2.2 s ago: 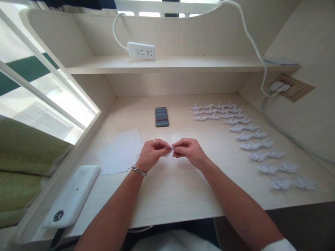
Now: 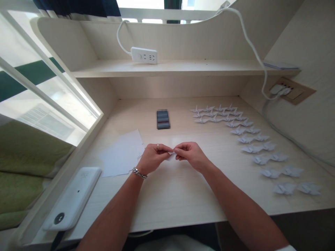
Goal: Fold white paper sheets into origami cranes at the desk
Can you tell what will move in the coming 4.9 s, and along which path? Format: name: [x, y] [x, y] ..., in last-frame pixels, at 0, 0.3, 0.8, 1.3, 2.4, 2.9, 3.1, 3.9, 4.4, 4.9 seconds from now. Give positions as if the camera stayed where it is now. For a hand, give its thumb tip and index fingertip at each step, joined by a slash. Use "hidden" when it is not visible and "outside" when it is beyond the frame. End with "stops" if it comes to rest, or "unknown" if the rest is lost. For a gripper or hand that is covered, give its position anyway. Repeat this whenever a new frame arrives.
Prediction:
partly folded white origami paper: [172, 154] [171, 153] [170, 152] [171, 152] [171, 151] [171, 152] [172, 152] [172, 151] [171, 152] [171, 147]
left hand: [172, 153]/[174, 152] [170, 152]/[173, 147] [168, 149]/[171, 148] [174, 153]/[173, 151] [174, 154]/[171, 148] [173, 155]/[172, 150] [174, 155]/[173, 150] [175, 156]/[172, 146] [174, 150]/[171, 146] [175, 151]/[171, 143]

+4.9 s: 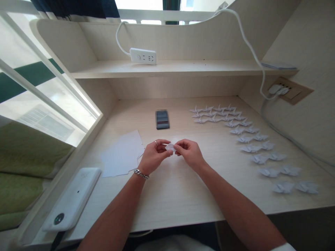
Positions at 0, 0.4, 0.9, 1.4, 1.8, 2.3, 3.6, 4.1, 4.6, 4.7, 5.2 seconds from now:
partly folded white origami paper: [171, 147] [170, 148] [171, 150] [171, 151] [170, 149] [168, 147] [170, 151] [163, 146] [172, 157] [173, 156] [176, 154]
left hand: [174, 151]/[171, 143] [174, 151]/[171, 146] [173, 152]/[171, 146] [174, 153]/[171, 147] [172, 149]/[170, 144] [170, 146]/[166, 142] [172, 146]/[170, 150] [163, 143]/[162, 145] [173, 151]/[173, 157] [173, 152]/[173, 157] [174, 150]/[174, 154]
right hand: [173, 146]/[175, 147] [173, 147]/[175, 148] [172, 147]/[171, 150] [171, 150]/[173, 152] [172, 148]/[174, 152] [175, 143]/[175, 148] [173, 148]/[173, 150] [181, 149]/[180, 150] [174, 150]/[174, 153] [175, 150]/[175, 153] [179, 148]/[179, 150]

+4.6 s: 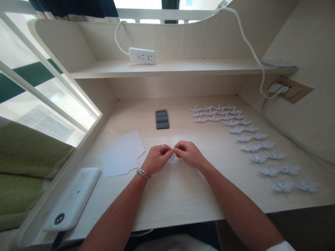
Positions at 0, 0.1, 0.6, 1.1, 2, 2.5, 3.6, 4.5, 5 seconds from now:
partly folded white origami paper: [172, 156] [172, 156] [176, 153] [172, 146] [171, 143] [171, 142] [170, 146] stops
left hand: [173, 151]/[172, 157] [173, 151]/[173, 156] [174, 149]/[174, 153] [172, 145]/[172, 147] [172, 148]/[171, 140] [169, 141]/[169, 145] stops
right hand: [174, 150]/[174, 152] [174, 149]/[175, 152] [179, 147]/[179, 150] [173, 145]/[174, 144] [172, 148]/[173, 143] [174, 143]/[174, 147] [174, 146]/[172, 146] stops

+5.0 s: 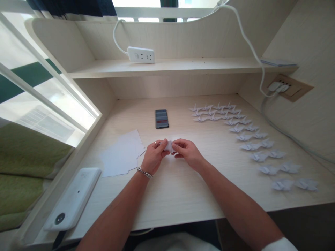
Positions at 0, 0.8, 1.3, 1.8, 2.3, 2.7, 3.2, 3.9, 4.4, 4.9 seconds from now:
left hand: [168, 140]/[169, 145] [172, 145]/[171, 148] [175, 149]/[172, 145] [171, 147]/[172, 144] [169, 146]/[171, 145] [169, 147]/[173, 148] [170, 148]/[173, 149] [168, 146]/[170, 145] [164, 146]/[167, 140] [166, 148]/[169, 139]
right hand: [172, 145]/[171, 146] [173, 149]/[171, 145] [173, 145]/[175, 146] [170, 145]/[174, 140] [172, 142]/[173, 138] [174, 140]/[174, 139] [176, 139]/[174, 139] [178, 145]/[175, 139] [171, 149]/[169, 143] [172, 150]/[170, 142]

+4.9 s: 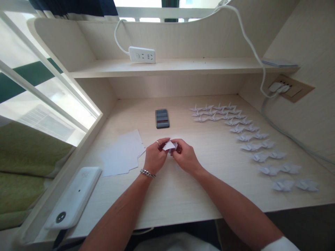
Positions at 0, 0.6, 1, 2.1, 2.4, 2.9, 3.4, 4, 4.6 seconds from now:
left hand: [167, 148]/[170, 139] [169, 147]/[169, 138] [169, 150]/[172, 142] [170, 150]/[174, 144] [172, 149]/[172, 142] [173, 150]/[173, 140] [173, 148]/[173, 142] [174, 148]/[173, 143] [173, 151]/[175, 151]

